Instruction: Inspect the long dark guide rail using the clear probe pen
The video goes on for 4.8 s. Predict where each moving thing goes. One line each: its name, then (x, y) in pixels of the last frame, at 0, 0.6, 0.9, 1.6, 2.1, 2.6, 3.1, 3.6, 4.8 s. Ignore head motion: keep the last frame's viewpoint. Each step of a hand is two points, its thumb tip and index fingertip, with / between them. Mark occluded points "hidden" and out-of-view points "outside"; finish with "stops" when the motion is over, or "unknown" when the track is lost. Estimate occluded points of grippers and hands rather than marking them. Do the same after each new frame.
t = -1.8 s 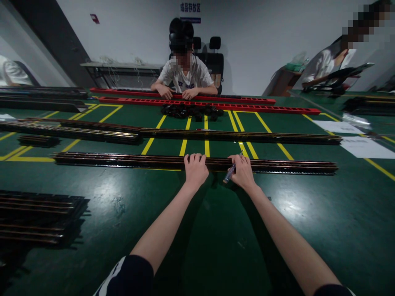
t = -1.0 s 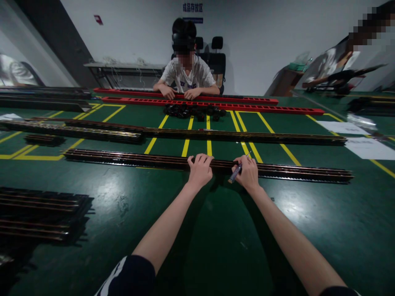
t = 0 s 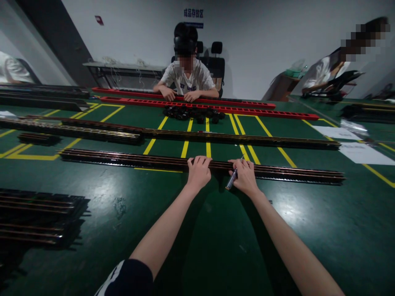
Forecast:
long dark guide rail: (211, 165) (217, 166) (218, 166) (225, 167) (225, 167) (229, 166) (233, 167) (237, 168) (250, 169)

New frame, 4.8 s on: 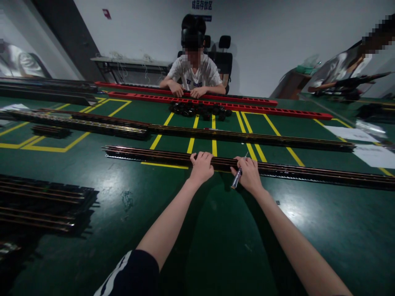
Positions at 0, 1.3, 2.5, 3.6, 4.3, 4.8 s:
long dark guide rail: (258, 169) (263, 169) (269, 171) (277, 170) (282, 172) (282, 172)
right hand: (233, 167)/(235, 168) (236, 169)/(235, 168) (236, 169)/(236, 168) (239, 169)/(236, 164) (242, 170)/(236, 168) (243, 171)/(238, 167)

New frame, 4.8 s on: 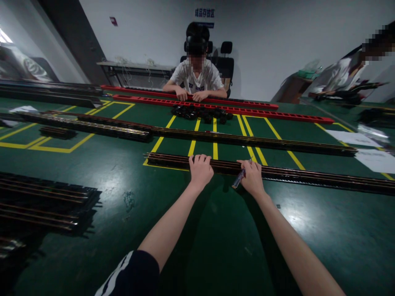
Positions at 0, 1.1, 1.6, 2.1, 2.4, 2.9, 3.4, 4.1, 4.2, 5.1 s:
long dark guide rail: (283, 175) (264, 173) (256, 171) (249, 169) (246, 167) (240, 169) stops
clear probe pen: (239, 178) (241, 177) (244, 176) (217, 158) (199, 145) (178, 142) (173, 144) stops
left hand: (209, 163)/(213, 159) (146, 155)/(148, 151) (147, 152)/(153, 153) (147, 151)/(153, 154) stops

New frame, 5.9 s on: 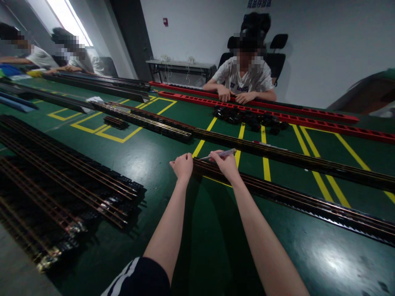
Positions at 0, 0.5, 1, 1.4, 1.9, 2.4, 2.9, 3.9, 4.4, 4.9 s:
clear probe pen: (221, 155) (221, 155) (224, 154) (224, 154) (225, 154) (229, 156) (230, 157) (233, 155) stops
left hand: (188, 154)/(193, 161) (188, 154)/(194, 161) (188, 154)/(193, 161) (188, 154)/(194, 161) (188, 154)/(193, 162) (188, 154)/(193, 162) (188, 154)/(193, 162) (188, 154)/(193, 161) (188, 154)/(193, 161) (199, 156)/(200, 158)
right hand: (211, 152)/(209, 157) (211, 152)/(209, 157) (214, 152)/(212, 157) (213, 151)/(211, 157) (215, 152)/(213, 158) (219, 154)/(217, 159) (220, 154)/(218, 159) stops

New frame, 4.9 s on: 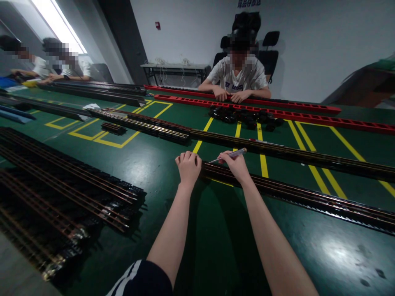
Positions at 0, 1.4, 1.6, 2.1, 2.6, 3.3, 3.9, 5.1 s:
long dark guide rail: (306, 197) (316, 202) (318, 203) (319, 203) (318, 202) (319, 202) (317, 202) (320, 203)
clear probe pen: (230, 155) (238, 157) (240, 158) (242, 158) (243, 158) stops
left hand: (197, 156)/(198, 159) (206, 160)/(209, 163) (206, 160)/(209, 162) (206, 160)/(208, 163) (206, 159)/(208, 163) (206, 160)/(208, 163) (206, 160)/(209, 164) (212, 162)/(213, 164)
right hand: (219, 153)/(218, 160) (227, 155)/(225, 161) (228, 156)/(227, 161) (230, 156)/(228, 162) (232, 156)/(230, 161) (233, 156)/(231, 161) stops

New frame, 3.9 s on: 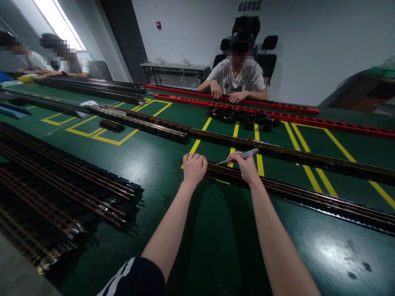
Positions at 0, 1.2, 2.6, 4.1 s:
clear probe pen: (241, 156) (242, 157) (252, 157) (254, 156)
right hand: (230, 154)/(228, 159) (232, 155)/(230, 160) (240, 158)/(238, 162) (240, 155)/(239, 161)

